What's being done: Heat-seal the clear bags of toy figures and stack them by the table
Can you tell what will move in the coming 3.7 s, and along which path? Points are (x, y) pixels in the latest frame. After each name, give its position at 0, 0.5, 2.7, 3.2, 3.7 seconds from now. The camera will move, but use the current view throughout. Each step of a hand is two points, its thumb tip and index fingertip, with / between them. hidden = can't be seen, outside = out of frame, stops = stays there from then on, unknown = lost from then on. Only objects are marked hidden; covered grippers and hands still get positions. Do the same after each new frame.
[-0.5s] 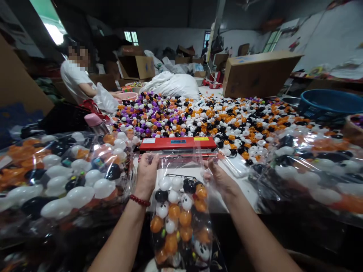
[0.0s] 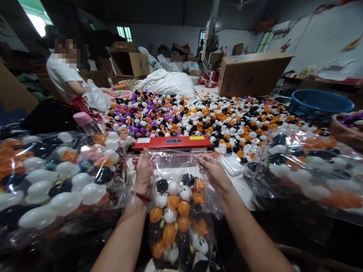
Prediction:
clear bag of orange, white and black toy figures: (178, 214) (179, 216) (182, 197) (181, 192) (178, 186)
left hand: (149, 150)/(148, 154) (164, 161)/(165, 165) (157, 157)/(161, 159) (157, 159)/(156, 161) unknown
right hand: (198, 160)/(198, 158) (194, 163)/(190, 167) (199, 155)/(197, 160) (196, 156)/(197, 161) (182, 149)/(185, 150)

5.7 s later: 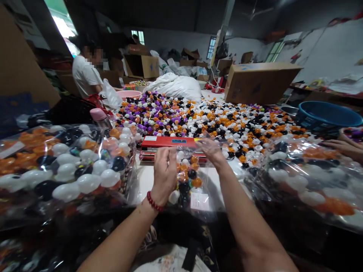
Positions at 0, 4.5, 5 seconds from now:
clear bag of orange, white and black toy figures: (190, 181) outside hidden

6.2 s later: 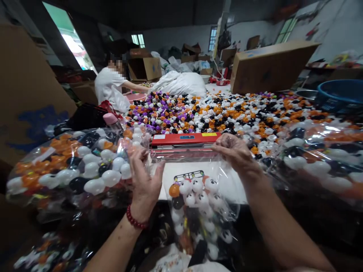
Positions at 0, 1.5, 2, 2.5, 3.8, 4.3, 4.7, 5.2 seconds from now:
clear bag of mostly white toy figures: (197, 208) (198, 189) (196, 181) (196, 180) stops
right hand: (213, 147)/(226, 148) (214, 150)/(212, 155) (211, 151)/(213, 155) (199, 147)/(200, 148) (201, 151)/(199, 150) (200, 150)/(199, 149) (199, 150)/(199, 149) (197, 141)/(200, 141)

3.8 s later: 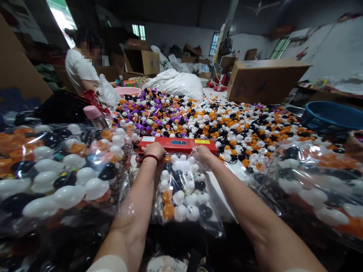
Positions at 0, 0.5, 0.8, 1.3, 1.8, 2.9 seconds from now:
clear plastic offcut strip: hidden hidden hidden hidden (186, 133) (244, 92)
left hand: (165, 150)/(160, 148) (166, 146)/(165, 146) (170, 148)/(170, 147) (158, 145)/(160, 147) (158, 184)/(159, 188) (162, 195)/(163, 196)
right hand: (192, 158)/(190, 157) (191, 158)/(190, 157) (190, 157)/(191, 156) (189, 148)/(192, 148) (186, 147)/(185, 146) (246, 120)/(237, 133)

